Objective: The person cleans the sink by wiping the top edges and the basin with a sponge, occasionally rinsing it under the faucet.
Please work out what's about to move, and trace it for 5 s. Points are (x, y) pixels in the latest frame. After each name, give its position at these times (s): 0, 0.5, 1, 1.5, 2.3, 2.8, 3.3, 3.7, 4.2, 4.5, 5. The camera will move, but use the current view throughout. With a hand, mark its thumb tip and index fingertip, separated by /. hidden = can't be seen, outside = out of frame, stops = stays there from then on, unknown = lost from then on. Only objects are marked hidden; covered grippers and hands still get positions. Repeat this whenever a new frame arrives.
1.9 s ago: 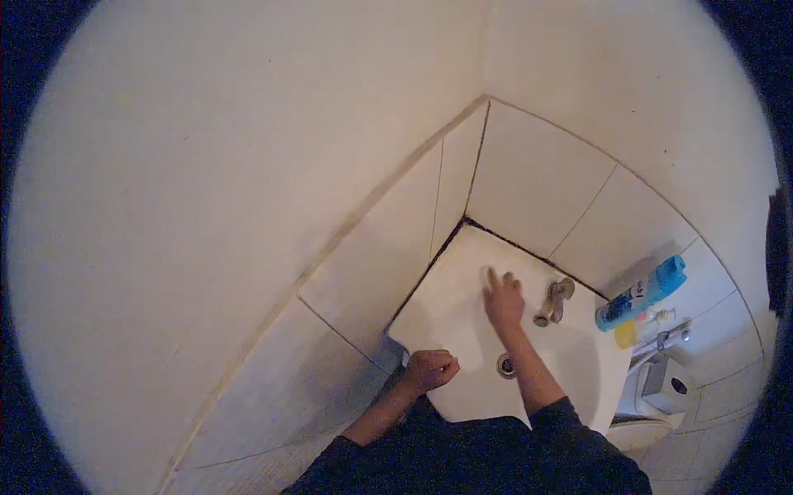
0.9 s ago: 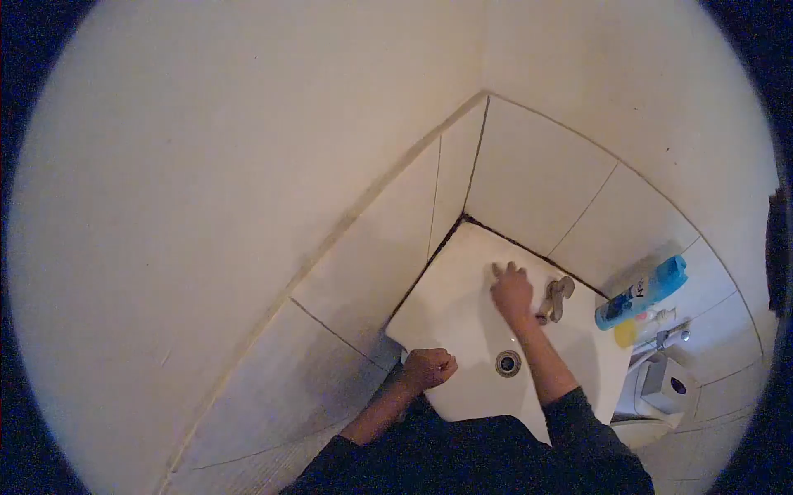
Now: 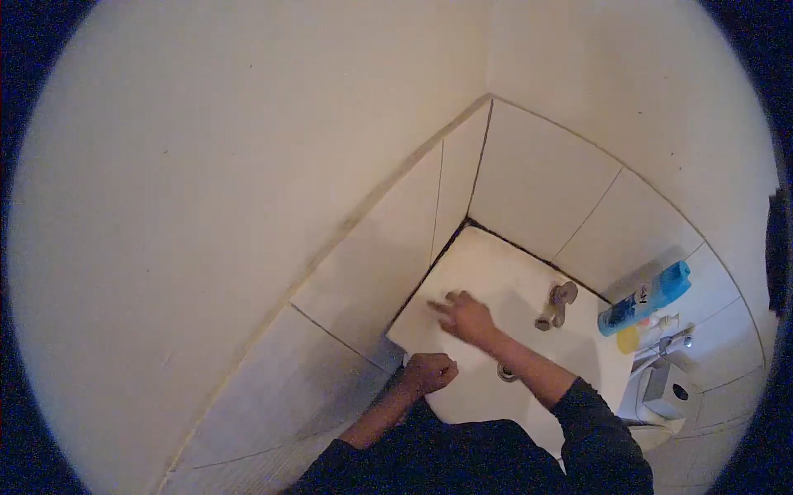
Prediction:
small white sponge: (449, 306) (467, 265) (459, 281) (475, 251) (469, 263) (488, 260) (479, 254) (455, 259) (474, 238) (464, 244) (449, 270)
right hand: (446, 322)/(432, 301) (460, 286)/(451, 265) (459, 295)/(445, 276) (470, 264)/(464, 245) (468, 277)/(457, 258) (486, 272)/(478, 251) (478, 265)/(469, 247) (459, 270)/(449, 249) (466, 260)/(462, 238) (461, 261)/(454, 241) (449, 285)/(439, 263)

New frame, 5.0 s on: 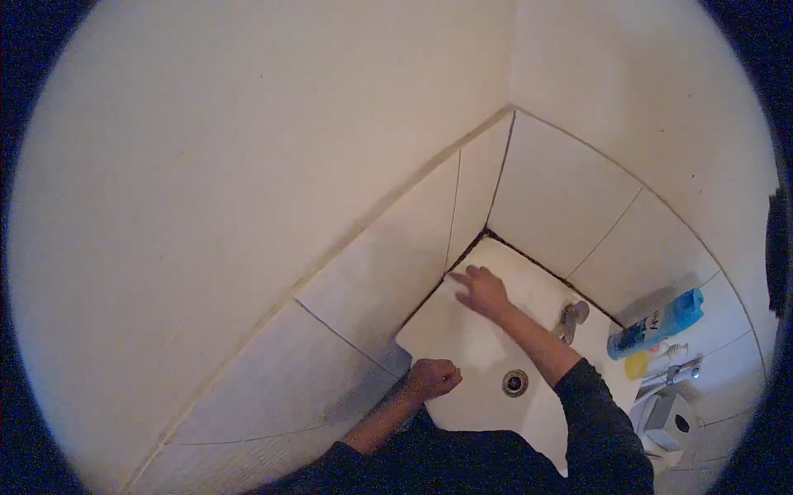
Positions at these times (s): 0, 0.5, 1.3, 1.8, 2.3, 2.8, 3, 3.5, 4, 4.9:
small white sponge: (462, 280) (480, 256) (474, 264) (479, 253) (464, 276) (485, 245) (466, 281) (474, 295) (504, 296) (508, 311)
right hand: (461, 295)/(453, 273) (476, 268)/(473, 246) (476, 273)/(469, 253) (475, 265)/(471, 245) (466, 287)/(459, 266) (480, 259)/(479, 237) (468, 291)/(463, 269) (470, 309)/(463, 286) (497, 308)/(495, 283) (490, 323)/(491, 296)

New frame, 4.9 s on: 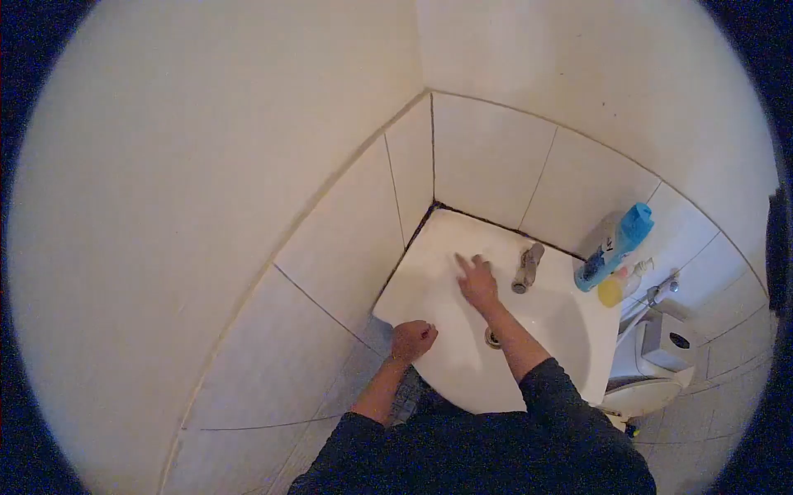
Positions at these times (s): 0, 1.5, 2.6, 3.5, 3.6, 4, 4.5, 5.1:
small white sponge: (467, 266) (479, 299) (493, 330) (456, 347) (455, 347) (459, 336) (452, 326) (506, 325)
left hand: (436, 327)/(425, 332) (481, 288)/(474, 291) (497, 314)/(501, 319) (467, 320)/(469, 323) (468, 318)/(470, 321) (461, 320)/(463, 322) (455, 317)/(460, 321) (516, 305)/(518, 314)
right hand: (454, 280)/(449, 256) (533, 267)/(546, 252) (525, 282)/(517, 284) (394, 314)/(381, 296) (398, 310)/(385, 290) (415, 268)/(413, 245) (484, 274)/(490, 259) (525, 294)/(521, 299)

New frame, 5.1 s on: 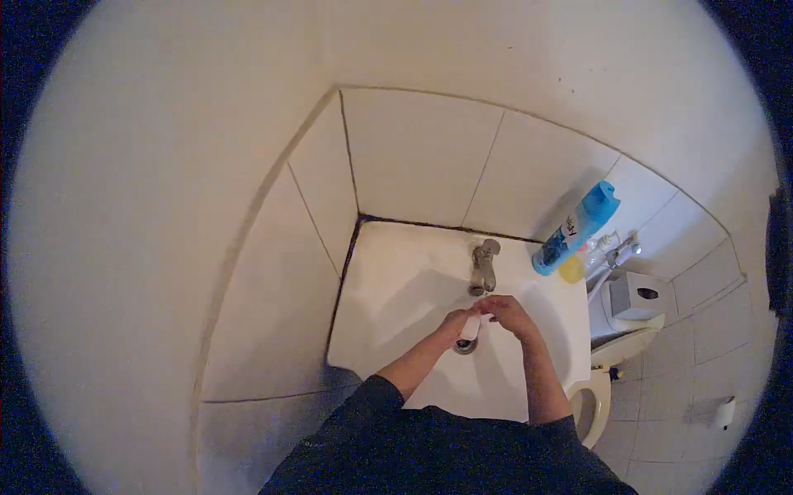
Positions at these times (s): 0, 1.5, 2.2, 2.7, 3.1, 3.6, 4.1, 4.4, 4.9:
small white sponge: (471, 327) (420, 350) (469, 330) (464, 331) (460, 341) (453, 353) (441, 354) (441, 342) (473, 318)
left hand: (476, 304)/(480, 312) (421, 349)/(412, 340) (475, 310)/(479, 315) (465, 332)/(460, 324) (459, 349)/(459, 340) (453, 354)/(447, 345) (442, 349)/(436, 345) (436, 334)/(434, 330) (474, 296)/(481, 308)
right hand: (488, 298)/(484, 302) (406, 258)/(425, 235) (481, 283)/(474, 290) (368, 327)/(360, 297) (353, 288)/(353, 257) (395, 254)/(406, 228) (430, 270)/(454, 248) (475, 309)/(483, 291) (496, 286)/(496, 281)

